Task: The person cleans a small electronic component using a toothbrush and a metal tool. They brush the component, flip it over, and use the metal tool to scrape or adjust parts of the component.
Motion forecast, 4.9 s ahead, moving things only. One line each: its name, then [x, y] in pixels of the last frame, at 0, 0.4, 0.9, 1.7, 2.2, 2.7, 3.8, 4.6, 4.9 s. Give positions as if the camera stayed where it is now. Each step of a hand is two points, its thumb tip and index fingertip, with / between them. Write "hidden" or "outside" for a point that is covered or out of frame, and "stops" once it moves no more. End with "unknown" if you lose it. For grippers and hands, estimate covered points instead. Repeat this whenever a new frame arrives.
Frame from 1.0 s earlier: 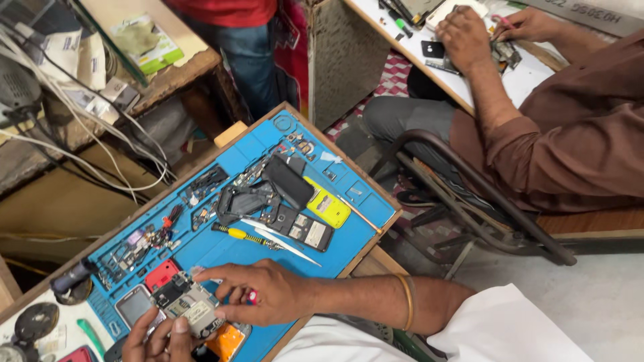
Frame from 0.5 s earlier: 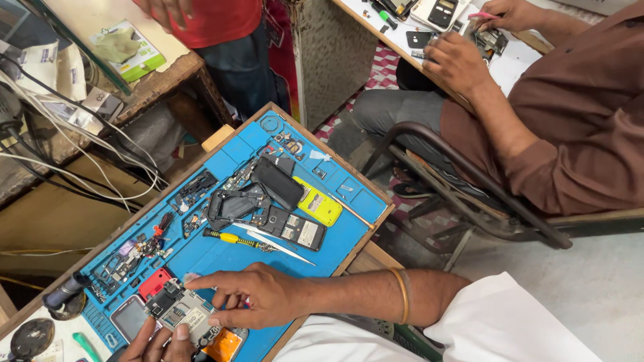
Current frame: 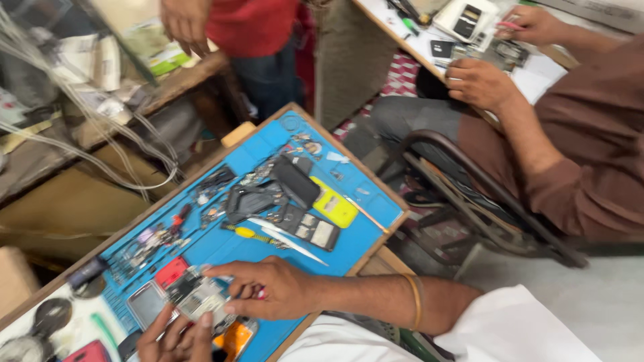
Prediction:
phone circuit board with metal shield: [199, 298] [207, 288] [206, 290] [213, 289] [224, 273] [223, 294] [214, 297] [246, 262] [246, 259]
left hand: [206, 314]/[165, 308] [216, 309]/[179, 285] [220, 325]/[176, 294] [224, 327]/[179, 294] [171, 353]/[127, 338] outside outside outside outside
right hand: [231, 311]/[208, 269] [230, 302]/[212, 262] [240, 299]/[225, 259] [245, 291]/[226, 253] [245, 287]/[235, 256] [250, 302]/[231, 263] [240, 305]/[220, 267] [274, 270]/[264, 245] [276, 268]/[265, 245]

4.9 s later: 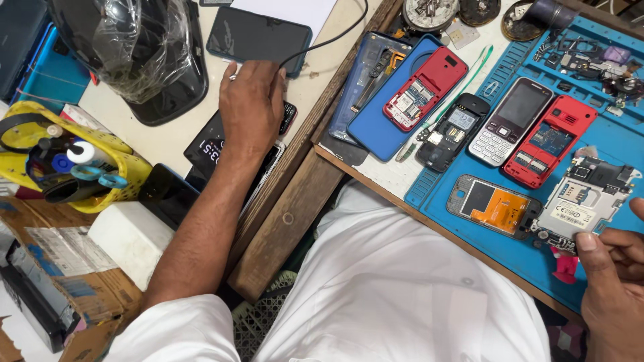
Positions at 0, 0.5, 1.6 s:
phone circuit board with metal shield: [584, 202] [576, 205] [572, 212]
black charging cable: [364, 12] [372, 10] outside
left hand: [283, 71]/[279, 65] [289, 66]/[283, 66] outside

